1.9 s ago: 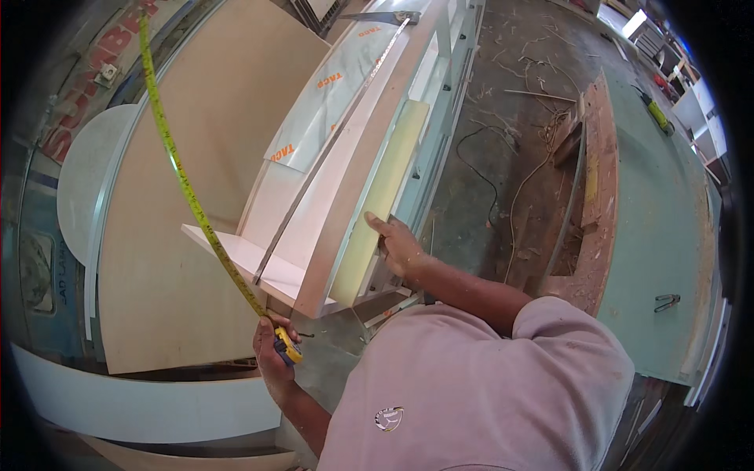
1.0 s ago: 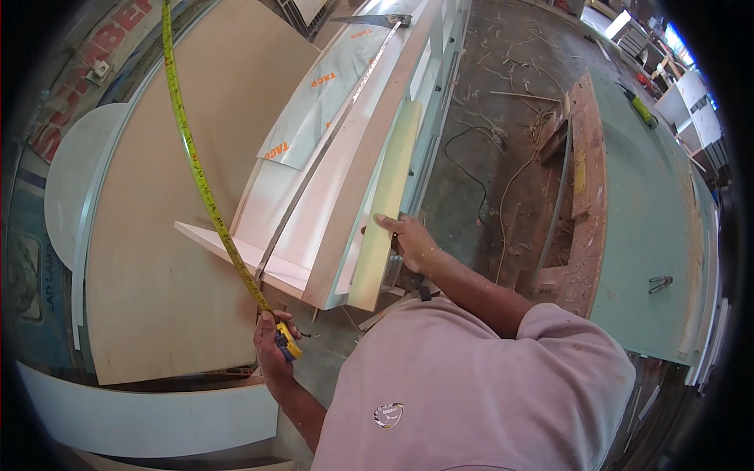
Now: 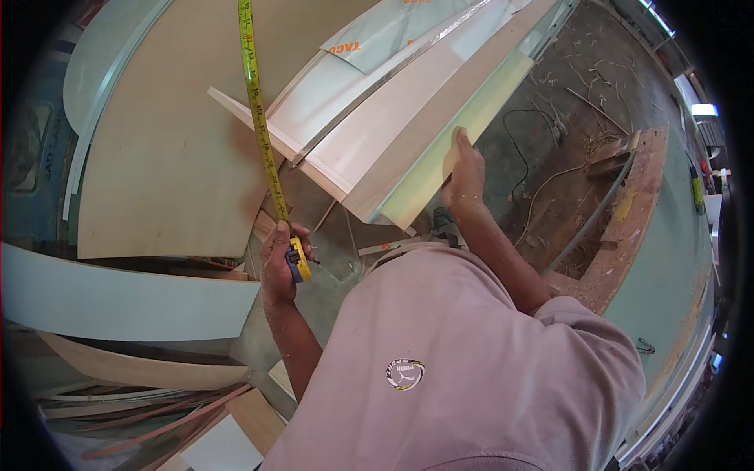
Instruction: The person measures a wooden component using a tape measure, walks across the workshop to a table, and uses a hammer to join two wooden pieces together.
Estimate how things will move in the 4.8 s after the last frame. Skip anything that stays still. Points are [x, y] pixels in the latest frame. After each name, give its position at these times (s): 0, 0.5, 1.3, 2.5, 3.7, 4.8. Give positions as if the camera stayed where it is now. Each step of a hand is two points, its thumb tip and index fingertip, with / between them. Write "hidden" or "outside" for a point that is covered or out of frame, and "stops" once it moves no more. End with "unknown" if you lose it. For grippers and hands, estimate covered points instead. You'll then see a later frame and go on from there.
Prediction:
yellow and blue tape measure: [297, 260] [289, 280] [297, 286] [301, 285] [602, 80] outside
pale wooden plank: [457, 139] [456, 137] [454, 135] [456, 131] [572, 183] [609, 134]
left hand: [279, 222]/[304, 233] [273, 244]/[297, 255] [281, 252]/[304, 261] [286, 250]/[309, 260] [607, 63]/[604, 67] outside
right hand: [465, 131]/[450, 135] [464, 127]/[453, 134] [464, 123]/[453, 127] [460, 124]/[454, 126] [572, 210]/[571, 210] [607, 141]/[606, 151]

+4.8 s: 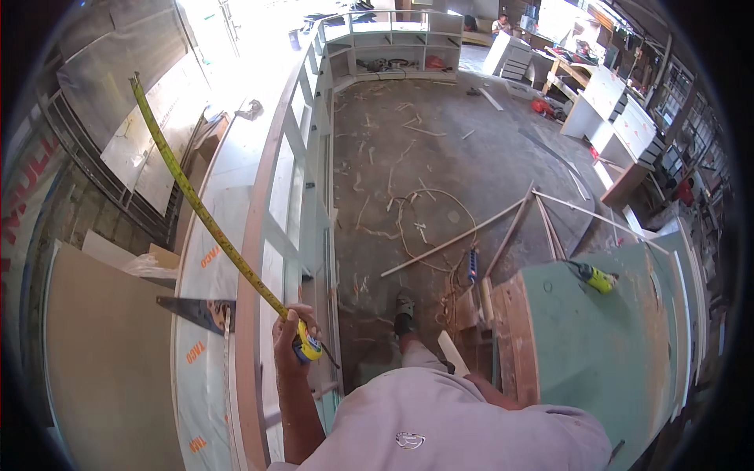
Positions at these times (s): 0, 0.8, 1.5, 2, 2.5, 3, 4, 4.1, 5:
yellow and blue tape measure: [306, 343] [349, 134] [330, 66] [312, 48] [303, 36] [300, 41] stops
pale wooden plank: [455, 357] [445, 207] [429, 182] [417, 137] [362, 67] [337, 39] [322, 33] stops
left hand: [291, 313]/[309, 311] [342, 117]/[352, 124] [325, 56]/[332, 61] [302, 41]/[313, 45] [298, 31]/[301, 34] [293, 39]/[298, 40] stops
right hand: [456, 380]/[463, 378] [443, 209]/[448, 211] [427, 187]/[433, 194] [419, 138]/[422, 141] [362, 66]/[363, 70] [337, 36]/[336, 41] [322, 31]/[322, 34] stops

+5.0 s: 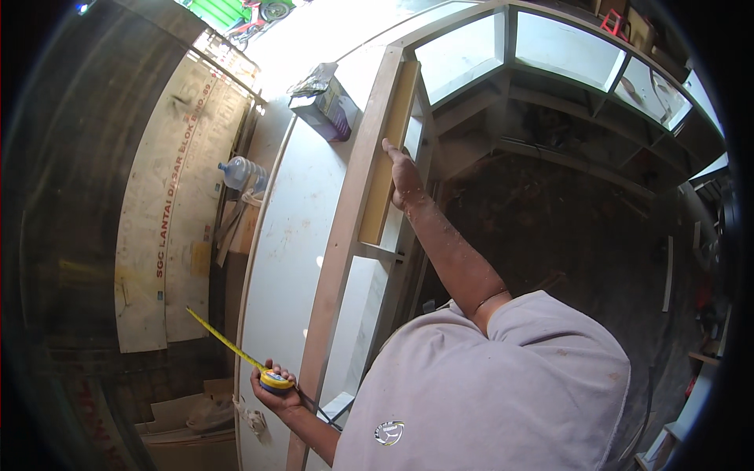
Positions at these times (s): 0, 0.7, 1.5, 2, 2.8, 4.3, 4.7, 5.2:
yellow and blue tape measure: [276, 382] [275, 379] [277, 377] [278, 452] outside [349, 465] stops
pale wooden plank: [388, 152] [385, 150] [441, 166] [404, 291] [337, 354] [348, 336] [344, 341] [345, 329]
left hand: [253, 369]/[268, 361] [253, 362]/[269, 358] [253, 363]/[268, 356] [254, 442]/[264, 433] outside [328, 456]/[335, 453] stops
right hand: [388, 142]/[380, 143] [383, 139]/[380, 138] [432, 158]/[425, 164] [397, 281]/[391, 277] [330, 327]/[323, 322] [362, 271]/[356, 265] [358, 273]/[353, 271] [343, 280]/[330, 276]

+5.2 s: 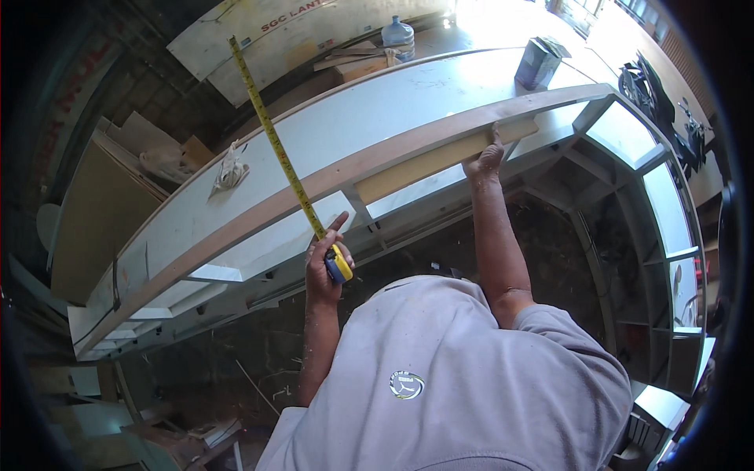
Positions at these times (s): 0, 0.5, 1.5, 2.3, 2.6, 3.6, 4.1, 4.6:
yellow and blue tape measure: [337, 264] [333, 271] [584, 260] [655, 219] [670, 251] [663, 389] [622, 450] [596, 420]
pale wooden plank: [448, 157] [496, 190] [605, 329] [622, 333] [651, 327] [666, 385] [616, 456] [565, 426]
left hand: [328, 234]/[339, 235] [325, 244]/[335, 242] [599, 239]/[592, 247] [664, 211]/[659, 215] [677, 257]/[672, 257] [665, 388]/[661, 391] [635, 448]/[621, 449] unknown
right hand: [499, 125]/[486, 115] [536, 160]/[519, 163] [626, 348]/[619, 339] [637, 358]/[630, 349] [659, 331]/[654, 327] [660, 384]/[666, 393] [623, 449]/[617, 455] [573, 427]/[558, 429]

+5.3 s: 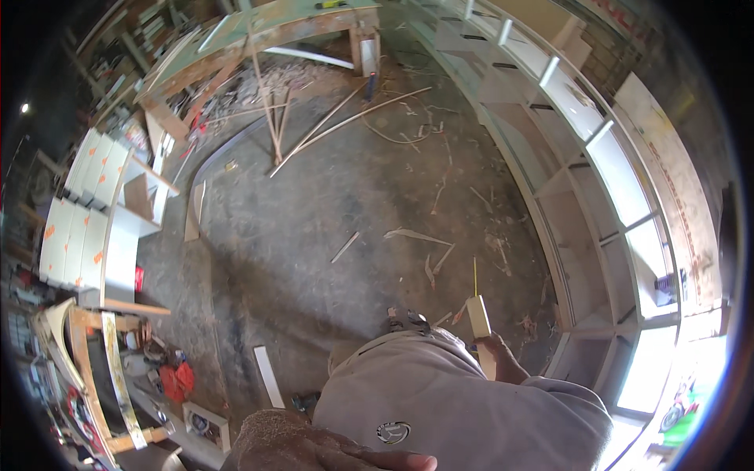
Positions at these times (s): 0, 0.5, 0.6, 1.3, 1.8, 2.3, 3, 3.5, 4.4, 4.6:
yellow and blue tape measure: [476, 283] [473, 283] [472, 285] [482, 292] [462, 290] [412, 263] hidden hidden hidden hidden
pale wooden plank: [482, 332] [480, 338] [478, 339] [483, 346] [474, 328] [425, 279] [348, 302] [254, 301] [189, 371] [177, 383]
left hand: outside outside outside outside/[544, 466] outside outside [159, 408]/[155, 389] [284, 449]/[296, 446] [255, 446]/[259, 442] outside/[254, 470]
right hand: [473, 342]/[477, 337] [470, 344]/[477, 336] [470, 347]/[479, 338] [474, 351]/[480, 343] [472, 351]/[477, 342] [452, 313]/[452, 298] [365, 318]/[359, 301] [267, 305]/[267, 295] [192, 365]/[190, 360] [181, 379]/[181, 372]

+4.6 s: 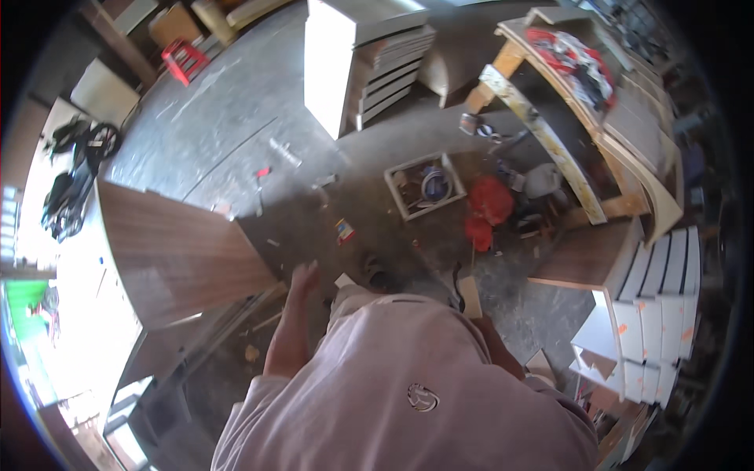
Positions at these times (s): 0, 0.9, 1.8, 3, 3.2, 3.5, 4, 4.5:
yellow and blue tape measure: hidden hidden hidden [133, 121] [132, 128] [121, 142] [97, 194] [77, 247]
pale wooden plank: [470, 298] [381, 133] [270, 72] [146, 103] [143, 113] [128, 130] [102, 177] [79, 228]
left hand: [319, 263]/[316, 279] [286, 238]/[285, 243] [197, 144]/[202, 152] [159, 152]/[166, 151] [133, 178]/[140, 180] [111, 194]/[117, 196] [116, 214]/[119, 208] [101, 253]/[103, 248]
right hand: [462, 321]/[470, 316] [396, 143]/[400, 137] [281, 69]/[286, 69] [152, 96]/[151, 98] [148, 103]/[150, 104] [129, 124]/[132, 124] [104, 169]/[106, 170] [79, 219]/[80, 221]

